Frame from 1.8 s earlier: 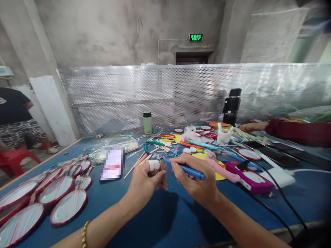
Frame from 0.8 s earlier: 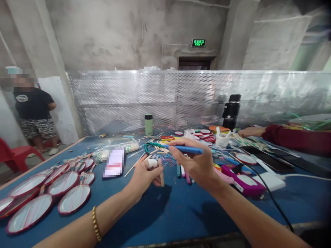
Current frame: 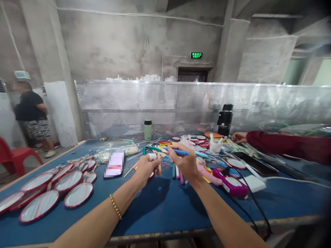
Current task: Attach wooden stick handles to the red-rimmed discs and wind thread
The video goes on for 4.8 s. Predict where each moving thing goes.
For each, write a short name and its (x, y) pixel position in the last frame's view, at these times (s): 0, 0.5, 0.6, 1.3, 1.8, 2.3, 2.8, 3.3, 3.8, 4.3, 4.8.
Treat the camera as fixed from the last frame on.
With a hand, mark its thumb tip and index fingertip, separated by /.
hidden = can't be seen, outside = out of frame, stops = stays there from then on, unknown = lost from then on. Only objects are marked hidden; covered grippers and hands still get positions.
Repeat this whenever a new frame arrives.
right hand: (169, 149)/(168, 151) (168, 151)/(168, 156) stops

